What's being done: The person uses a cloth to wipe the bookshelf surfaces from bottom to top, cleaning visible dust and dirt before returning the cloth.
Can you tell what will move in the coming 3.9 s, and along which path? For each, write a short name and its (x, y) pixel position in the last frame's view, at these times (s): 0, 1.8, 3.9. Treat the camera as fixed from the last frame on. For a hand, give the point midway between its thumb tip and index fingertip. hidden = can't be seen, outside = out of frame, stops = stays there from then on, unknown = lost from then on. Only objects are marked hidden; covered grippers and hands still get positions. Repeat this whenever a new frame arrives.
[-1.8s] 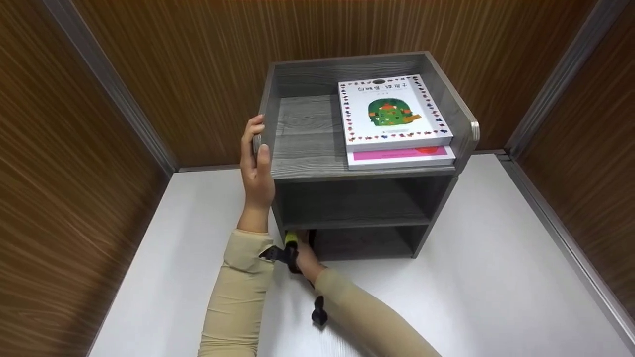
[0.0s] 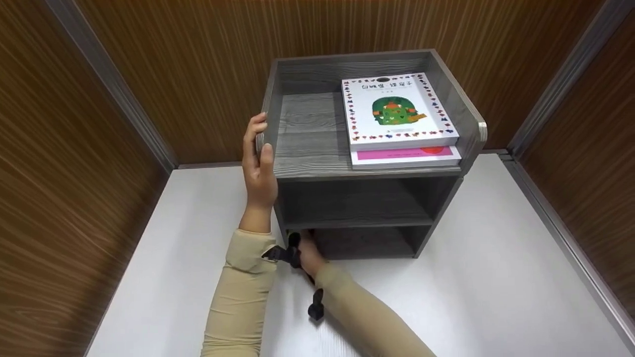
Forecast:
right hand: (306, 219) (307, 232) (301, 234)

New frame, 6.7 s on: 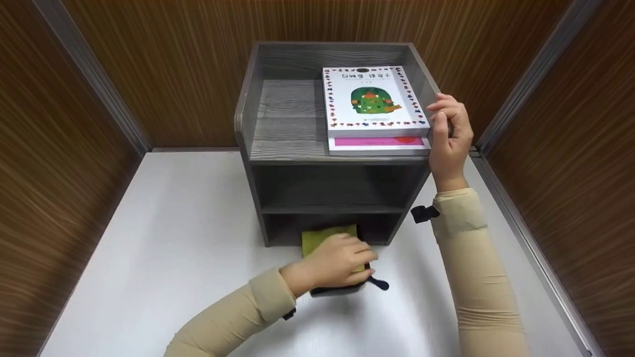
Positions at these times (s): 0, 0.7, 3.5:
yellow-green cloth with black trim: hidden (335, 253) (385, 222)

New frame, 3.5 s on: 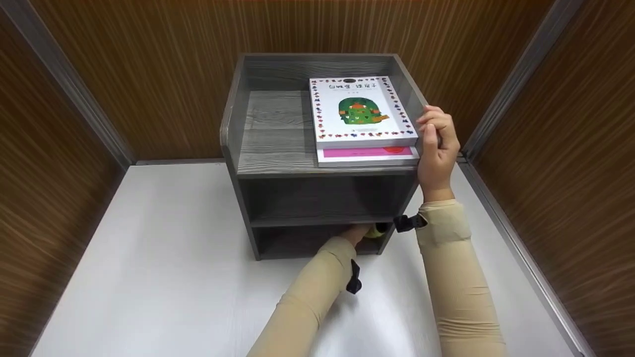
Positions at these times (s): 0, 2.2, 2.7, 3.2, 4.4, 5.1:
yellow-green cloth with black trim: (376, 231) (380, 239) (384, 241) (374, 231) (382, 249) (378, 240)
left hand: (369, 207) (381, 210) (387, 213) (370, 202) (387, 225) (382, 215)

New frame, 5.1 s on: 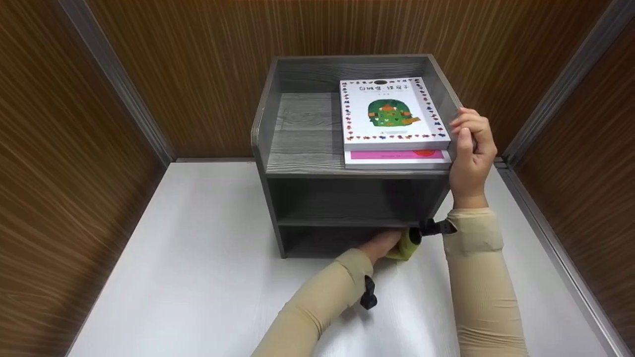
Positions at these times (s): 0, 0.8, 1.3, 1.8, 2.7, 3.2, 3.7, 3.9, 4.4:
left hand: (411, 220) (399, 211) (417, 225) (416, 225) (401, 208) (394, 210) (398, 213) (410, 216) (415, 228)

